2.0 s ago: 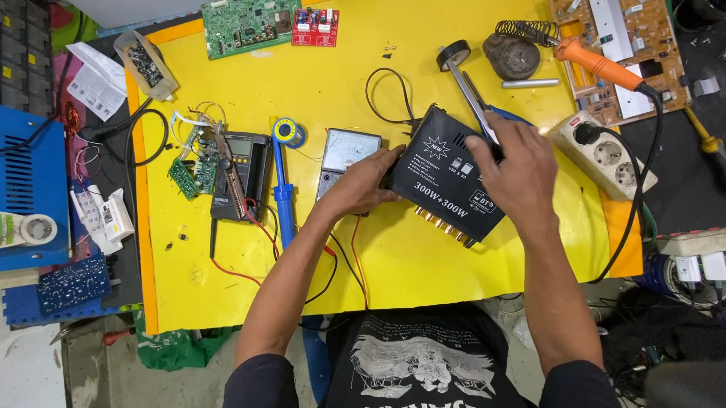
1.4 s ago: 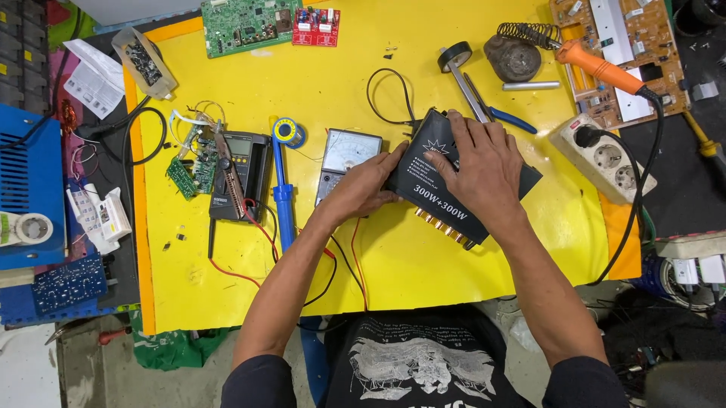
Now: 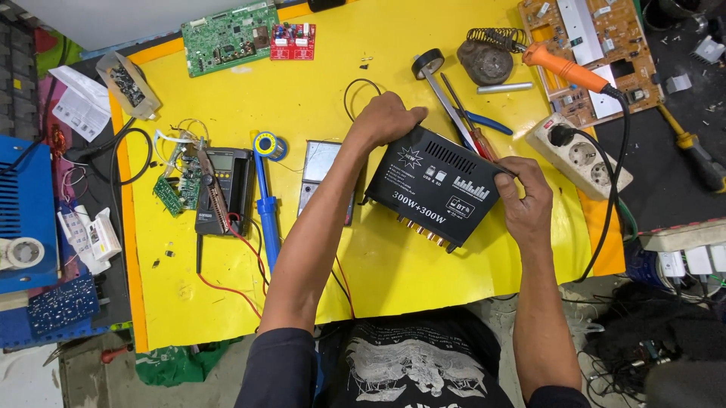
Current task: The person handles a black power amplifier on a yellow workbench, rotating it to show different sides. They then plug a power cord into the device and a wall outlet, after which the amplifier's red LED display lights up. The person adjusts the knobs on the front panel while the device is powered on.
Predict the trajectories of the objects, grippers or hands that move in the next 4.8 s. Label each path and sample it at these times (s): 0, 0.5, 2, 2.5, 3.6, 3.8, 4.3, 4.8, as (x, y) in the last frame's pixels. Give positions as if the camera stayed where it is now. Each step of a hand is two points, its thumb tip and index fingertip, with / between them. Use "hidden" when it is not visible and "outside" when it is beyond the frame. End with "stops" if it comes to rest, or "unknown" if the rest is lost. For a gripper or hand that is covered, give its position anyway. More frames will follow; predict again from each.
left hand: (422, 109)/(406, 123) (406, 116)/(400, 117) (412, 114)/(410, 123) (417, 117)/(412, 131) (391, 207)/(392, 231) (396, 198)/(398, 221) stops
right hand: (504, 175)/(497, 170) (495, 173)/(497, 174) (460, 143)/(455, 141) (492, 126)/(488, 124) (414, 174)/(447, 135) (410, 175)/(445, 137) stops

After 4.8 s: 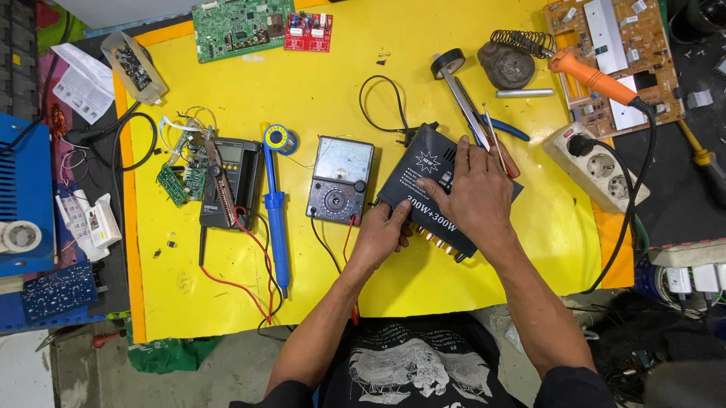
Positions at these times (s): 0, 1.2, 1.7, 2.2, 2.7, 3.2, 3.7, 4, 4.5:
black power amplifier: (445, 192) (450, 192) (457, 202) (458, 210) (455, 220) (446, 205) (449, 181) stops
left hand: (406, 203)/(411, 222) (419, 123)/(410, 154) (398, 151)/(399, 140) (386, 211)/(395, 171) (381, 227)/(383, 168) (376, 194)/(378, 147) (392, 143)/(387, 125) (391, 154)/(385, 125) (392, 125)/(394, 132)
right hand: (421, 182)/(464, 141) (498, 189)/(504, 194) (500, 214)/(517, 190) (529, 236)/(536, 195) (536, 243)/(535, 198) (525, 209)/(529, 171) (510, 154)/(505, 140) (515, 163)/(514, 136) (517, 162)/(515, 133)

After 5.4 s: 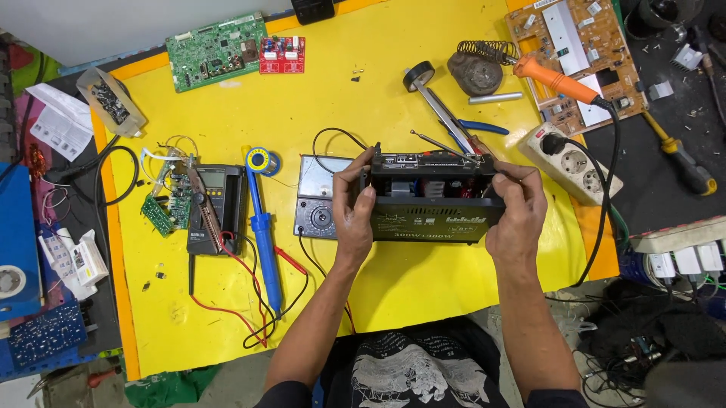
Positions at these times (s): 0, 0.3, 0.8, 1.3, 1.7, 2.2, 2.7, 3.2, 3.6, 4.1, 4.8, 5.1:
black power amplifier: (431, 198) (432, 201) (435, 212) (432, 215) (433, 211) (432, 203) (433, 206) (432, 205) (435, 210) (433, 202) (430, 201) (425, 202)
left hand: (370, 189)/(369, 172) (373, 197)/(371, 174) (369, 204)/(368, 182) (366, 197)/(365, 173) (354, 202)/(363, 170) (371, 201)/(368, 168) (371, 202)/(376, 169) (380, 191)/(383, 164) (392, 194)/(384, 174) (356, 189)/(363, 166) (388, 211)/(362, 193) (387, 212)/(360, 192)
right hand: (493, 177)/(495, 162) (499, 187)/(502, 174) (498, 192)/(503, 177) (499, 189)/(504, 176) (497, 186)/(501, 173) (498, 165)/(476, 154) (498, 176)/(479, 157) (489, 168)/(473, 149) (487, 171)/(476, 142) (486, 168)/(475, 168) (475, 201)/(475, 192) (477, 208)/(509, 192)

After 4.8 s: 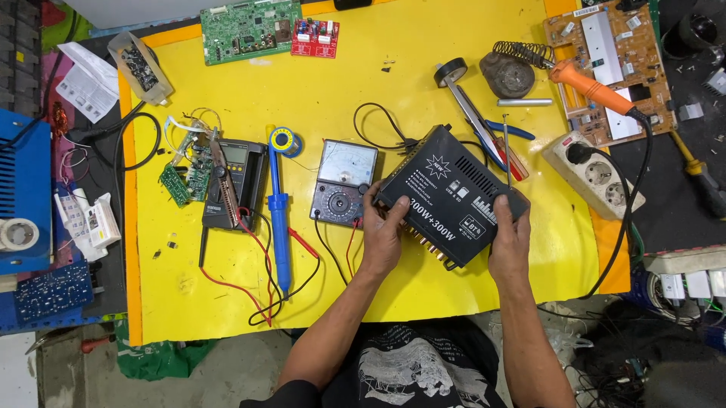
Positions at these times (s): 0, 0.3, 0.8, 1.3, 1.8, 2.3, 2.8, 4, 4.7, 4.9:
black power amplifier: (451, 196) (447, 197) (452, 202) (456, 204) (453, 204) (442, 191) (451, 201) (444, 195) (427, 179) (421, 182)
left hand: (409, 202)/(383, 182) (408, 203)/(380, 181) (428, 220)/(388, 181) (442, 233)/(399, 189) (423, 219)/(394, 193) (399, 212)/(370, 192) (431, 250)/(387, 227) (406, 215)/(373, 191) (365, 144)/(382, 149) (371, 139)/(387, 147)
right hand: (499, 200)/(498, 193) (502, 206)/(536, 193) (429, 190)/(483, 141) (438, 199)/(491, 140) (442, 183)/(471, 137) (536, 214)/(506, 186) (529, 169)/(483, 173) (535, 192)/(492, 178) (493, 244)/(504, 192) (517, 259)/(487, 195)

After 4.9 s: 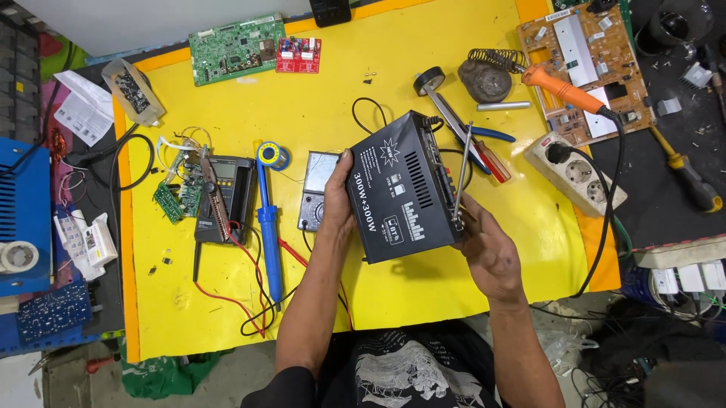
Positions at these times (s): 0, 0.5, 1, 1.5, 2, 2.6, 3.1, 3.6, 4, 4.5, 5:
black power amplifier: (404, 188) (427, 214) (449, 196) (475, 236) (409, 236) (378, 193) (376, 187) stops
black power cord with plug: (366, 109) (366, 109) (366, 109) (418, 142) (313, 96) (378, 101) (363, 111) (355, 114) (369, 121) stops
analog multimeter: (318, 190) (320, 191) (285, 197) stops
blue desoldering pump: (268, 224) (268, 224) (254, 225) stops
black cable with stripped wire ends: hidden hidden hidden hidden hidden hidden hidden (581, 301) (573, 303) (502, 323) (451, 342)
left hand: (350, 149)/(367, 156) (371, 161)/(361, 142) (341, 183)/(344, 163) (416, 180)/(417, 151) (311, 83)/(296, 89) (385, 147)/(384, 88) (415, 135)/(417, 135) (429, 102)/(413, 97) (387, 192)/(382, 164) (424, 341)/(427, 324) (424, 356)/(428, 331)
right hand: (494, 259)/(466, 197) (464, 238)/(459, 221) (475, 229)/(473, 212) (515, 260)/(506, 235) (443, 258)/(437, 241) (384, 212)/(384, 205) (396, 263)/(404, 229) (458, 277)/(449, 264) (548, 281)/(535, 280) (506, 307)/(494, 303) (464, 337)/(471, 325)

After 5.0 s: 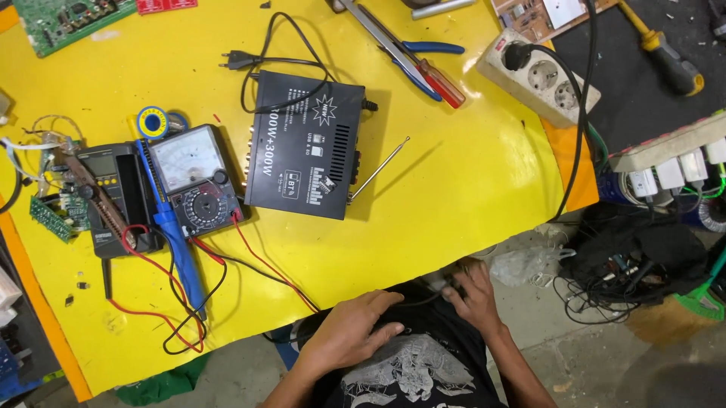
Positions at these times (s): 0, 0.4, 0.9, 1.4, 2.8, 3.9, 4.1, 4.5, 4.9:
black cable with stripped wire ends: (431, 297) (426, 294) (427, 331) (325, 339) (396, 255) (414, 212) (419, 192) (413, 180) (399, 207)
left hand: (401, 326)/(402, 296) (385, 320)/(378, 317) (397, 353)/(393, 346) (477, 351)/(470, 339) (390, 243)/(389, 242) (354, 182)/(325, 139) (352, 182)/(341, 138) (357, 178)/(347, 144) (373, 206)/(375, 205)
right hand: (445, 286)/(450, 272) (513, 278)/(499, 285) (526, 274)/(519, 266) (365, 358)/(328, 337) (395, 259)/(388, 260) (409, 211)/(399, 210) (406, 189)/(401, 186) (395, 176)/(391, 176) (391, 207)/(384, 207)

